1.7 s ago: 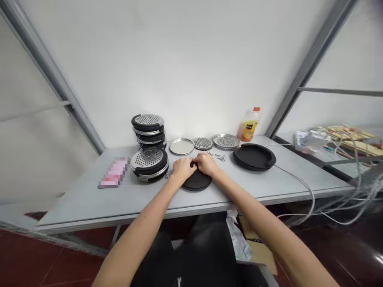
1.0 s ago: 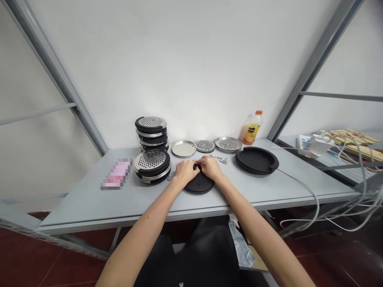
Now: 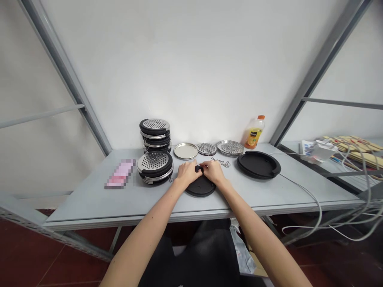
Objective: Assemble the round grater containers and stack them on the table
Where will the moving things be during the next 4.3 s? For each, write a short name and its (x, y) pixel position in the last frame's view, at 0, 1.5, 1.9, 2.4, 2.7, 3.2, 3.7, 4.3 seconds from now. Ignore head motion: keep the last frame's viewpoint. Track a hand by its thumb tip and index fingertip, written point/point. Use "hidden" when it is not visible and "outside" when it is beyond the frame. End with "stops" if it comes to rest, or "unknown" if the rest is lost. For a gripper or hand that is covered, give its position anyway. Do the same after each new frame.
round black container with perforated metal lid: (200, 184) (200, 180) (199, 179) (193, 168) (193, 167) (199, 167) (203, 162) (204, 166)
left hand: (200, 170)/(197, 165) (201, 194)/(203, 175) (198, 197)/(199, 178) (187, 173)/(191, 166) (180, 167)/(187, 164) (192, 177)/(190, 164) (190, 178)/(192, 163) (203, 179)/(211, 176)
right hand: (205, 167)/(199, 167) (206, 163)/(204, 161) (207, 162)/(205, 162) (210, 159)/(202, 156) (203, 167)/(202, 158) (210, 159)/(208, 157) (213, 154)/(211, 154) (211, 155)/(208, 157)

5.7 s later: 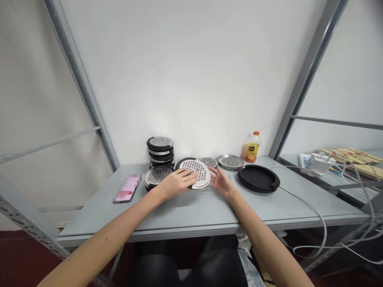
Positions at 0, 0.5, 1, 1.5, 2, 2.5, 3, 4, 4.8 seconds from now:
round black container with perforated metal lid: (193, 173) (161, 168) (160, 171) (160, 172) (160, 172) (159, 172) (160, 173) (155, 172) (155, 172)
left hand: (190, 186)/(201, 181) (158, 178)/(162, 166) (158, 183)/(164, 172) (158, 187)/(165, 175) (156, 190)/(159, 170) (152, 176)/(155, 174) (158, 185)/(160, 173) (198, 193)/(201, 186) (190, 186)/(192, 188)
right hand: (216, 167)/(207, 168) (212, 169)/(207, 169) (210, 171)/(206, 170) (210, 171)/(206, 170) (209, 172)/(205, 171) (209, 172)/(205, 172) (208, 172)/(205, 172) (206, 174)/(205, 174) (204, 177)/(204, 179)

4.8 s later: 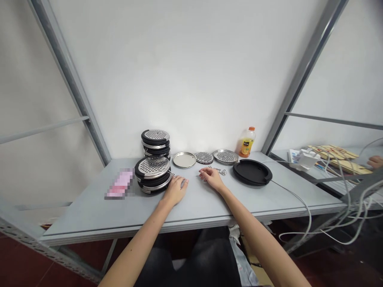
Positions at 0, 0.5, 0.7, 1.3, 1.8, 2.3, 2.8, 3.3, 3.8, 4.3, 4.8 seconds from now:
plain round metal tray: (184, 159) (184, 159) (184, 159) (184, 160) (184, 157) (196, 167) (192, 175) (191, 177) stops
left hand: (187, 180)/(188, 182) (182, 182)/(183, 183) (185, 185)/(187, 184) (186, 184)/(187, 184) (186, 184)/(187, 183) (186, 180)/(184, 168) (187, 183)/(191, 182) (189, 186)/(191, 186) stops
right hand: (200, 171)/(200, 173) (197, 172)/(195, 173) (191, 169)/(187, 164) (186, 169)/(184, 169) (190, 158)/(188, 158) (208, 157)/(202, 159) (208, 163)/(206, 163) (205, 166)/(206, 164) (204, 168)/(207, 163) (204, 168)/(208, 160) (208, 167)/(207, 156)

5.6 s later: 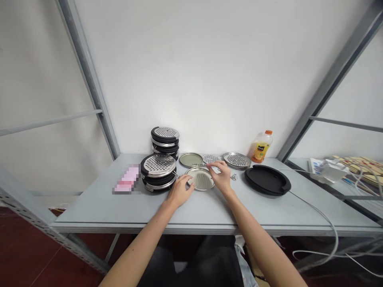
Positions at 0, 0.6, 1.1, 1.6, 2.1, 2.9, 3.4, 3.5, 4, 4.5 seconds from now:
plain round metal tray: (200, 179) (200, 179) (200, 179) (200, 179) (200, 179) (200, 180) (200, 179) (200, 180) (203, 194) (199, 185)
perforated metal grater disc: (199, 167) (200, 173) (198, 172) (200, 175) (201, 177) (200, 179) (200, 179) (200, 180) (203, 194) (199, 185)
left hand: (193, 184)/(195, 180) (190, 180)/(192, 174) (191, 180)/(194, 180) (189, 180)/(193, 178) (192, 184)/(196, 185) (195, 186)/(195, 186) (194, 186)/(194, 188) (193, 185)/(193, 187) (192, 184)/(191, 189) (197, 193)/(192, 175)
right hand: (210, 166)/(207, 166) (209, 172)/(209, 167) (210, 169)/(204, 163) (207, 173)/(203, 168) (211, 169)/(207, 169) (211, 170)/(208, 169) (212, 171)/(209, 171) (212, 172)/(209, 172) (207, 177)/(206, 178) (208, 175)/(207, 176)

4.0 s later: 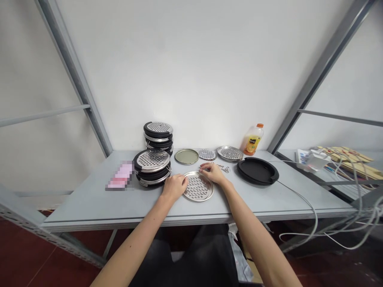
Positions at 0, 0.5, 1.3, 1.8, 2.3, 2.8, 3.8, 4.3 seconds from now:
plain round metal tray: (197, 187) (193, 178) stops
perforated metal grater disc: (197, 187) (193, 179) (195, 179) stops
left hand: (186, 177)/(185, 183) (192, 187)/(186, 169) (192, 184)/(189, 172) (192, 185)/(188, 170) (192, 185)/(187, 170) (190, 183)/(186, 169) (187, 181)/(187, 169) (186, 181)/(187, 173)

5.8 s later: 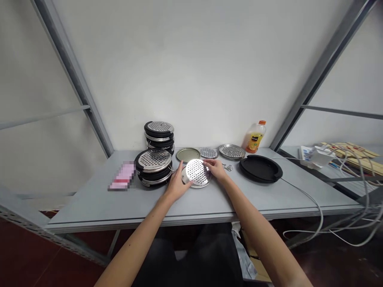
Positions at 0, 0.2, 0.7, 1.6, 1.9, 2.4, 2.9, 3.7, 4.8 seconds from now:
perforated metal grater disc: (197, 172) (198, 169) (196, 173) (198, 176) (198, 176) (197, 177) (201, 178) (200, 184) (198, 180)
left hand: (191, 181)/(183, 160) (192, 183)/(184, 162) (192, 182)/(186, 164) (192, 182)/(190, 176) (192, 182)/(190, 176) (192, 182)/(190, 172) (192, 177)/(191, 176) (213, 196)/(213, 178) (238, 218)/(246, 193)
right hand: (203, 163)/(201, 162) (204, 161)/(203, 159) (204, 164)/(201, 163) (205, 165)/(202, 166) (204, 166)/(201, 167) (203, 167)/(200, 168) (205, 168)/(202, 169) (200, 171)/(196, 172) (202, 170)/(196, 171)

